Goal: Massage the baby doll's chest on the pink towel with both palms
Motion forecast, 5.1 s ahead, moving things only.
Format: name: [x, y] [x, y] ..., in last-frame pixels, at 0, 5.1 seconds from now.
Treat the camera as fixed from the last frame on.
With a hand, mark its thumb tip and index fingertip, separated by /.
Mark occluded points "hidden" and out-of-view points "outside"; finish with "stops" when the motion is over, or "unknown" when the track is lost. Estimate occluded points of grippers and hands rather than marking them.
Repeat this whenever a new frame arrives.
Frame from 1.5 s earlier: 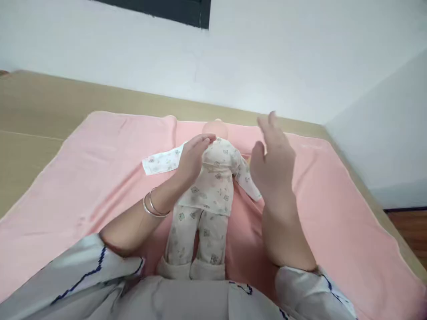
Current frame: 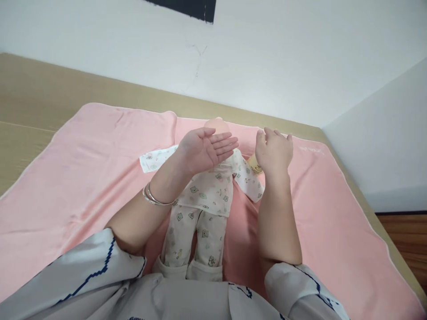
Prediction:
left hand: [216, 132]/[228, 132] [195, 120]/[209, 119]
right hand: [263, 129]/[257, 133] [202, 155]/[194, 128]

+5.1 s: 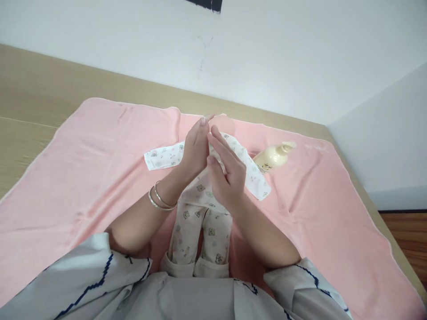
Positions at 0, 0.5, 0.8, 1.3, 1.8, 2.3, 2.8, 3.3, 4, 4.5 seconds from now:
left hand: [204, 117]/[218, 116] [204, 143]/[211, 142] [208, 142]/[213, 142] [205, 139]/[212, 144] [213, 150]/[210, 140] [212, 148]/[210, 143] [210, 145]/[211, 144] [213, 147]/[212, 138] [214, 149]/[215, 142] [208, 144]/[212, 150]
right hand: [213, 155]/[204, 126] [217, 152]/[210, 139] [211, 161]/[216, 145] [212, 159]/[218, 143] [222, 147]/[229, 136] [220, 151]/[225, 142] [213, 160]/[220, 146] [220, 150]/[225, 139] [223, 150]/[219, 148] [214, 159]/[222, 145]

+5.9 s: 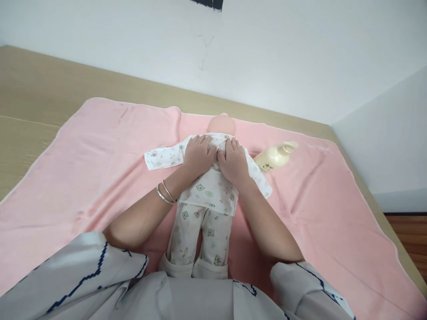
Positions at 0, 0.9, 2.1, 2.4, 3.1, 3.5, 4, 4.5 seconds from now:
left hand: [212, 144]/[212, 141] [212, 143]/[210, 145] [208, 143]/[212, 147] [211, 143]/[212, 139] [211, 143]/[212, 139] [210, 148]/[215, 153] [212, 148]/[212, 142] [207, 143]/[211, 148]
right hand: [221, 150]/[227, 138] [219, 154]/[221, 144] [213, 162]/[217, 146] [223, 148]/[227, 139] [222, 148]/[226, 138] [220, 151]/[227, 140] [222, 149]/[223, 140] [210, 160]/[216, 144]

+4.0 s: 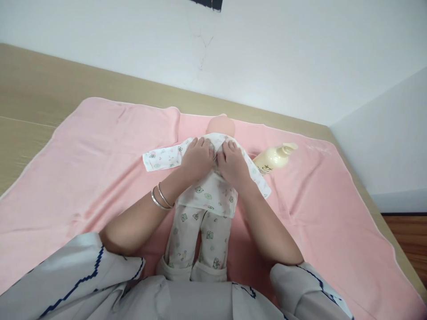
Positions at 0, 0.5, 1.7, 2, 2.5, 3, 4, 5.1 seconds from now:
left hand: [211, 149]/[211, 143] [206, 144]/[210, 149] [208, 144]/[213, 141] [208, 144]/[212, 141] [215, 154]/[214, 143] [211, 148]/[212, 147] [211, 155]/[213, 154] [207, 142]/[210, 142]
right hand: [221, 150]/[222, 141] [209, 161]/[215, 145] [220, 151]/[227, 139] unknown

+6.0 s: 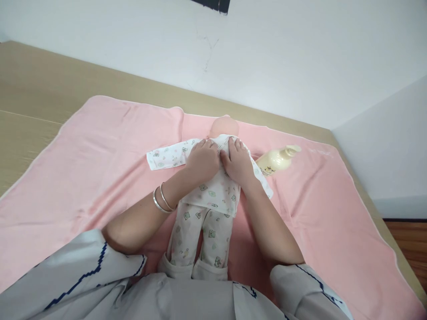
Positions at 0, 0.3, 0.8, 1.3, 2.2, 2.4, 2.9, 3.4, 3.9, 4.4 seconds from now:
left hand: [215, 152]/[216, 151] [212, 146]/[216, 153] [215, 146]/[213, 142] [215, 150]/[217, 152] [215, 146]/[211, 139] [215, 147]/[213, 141] [213, 150]/[214, 151] [217, 153]/[217, 144] [212, 145]/[214, 154] [213, 145]/[216, 145]

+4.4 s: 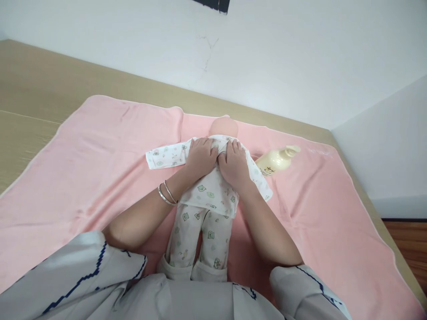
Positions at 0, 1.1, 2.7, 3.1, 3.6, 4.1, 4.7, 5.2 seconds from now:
right hand: [223, 152]/[229, 140] [224, 152]/[229, 143] [224, 152]/[221, 146] [224, 152]/[230, 142] [221, 153]/[226, 143] [219, 151]/[228, 140] [225, 152]/[224, 151] [232, 150]/[226, 146]

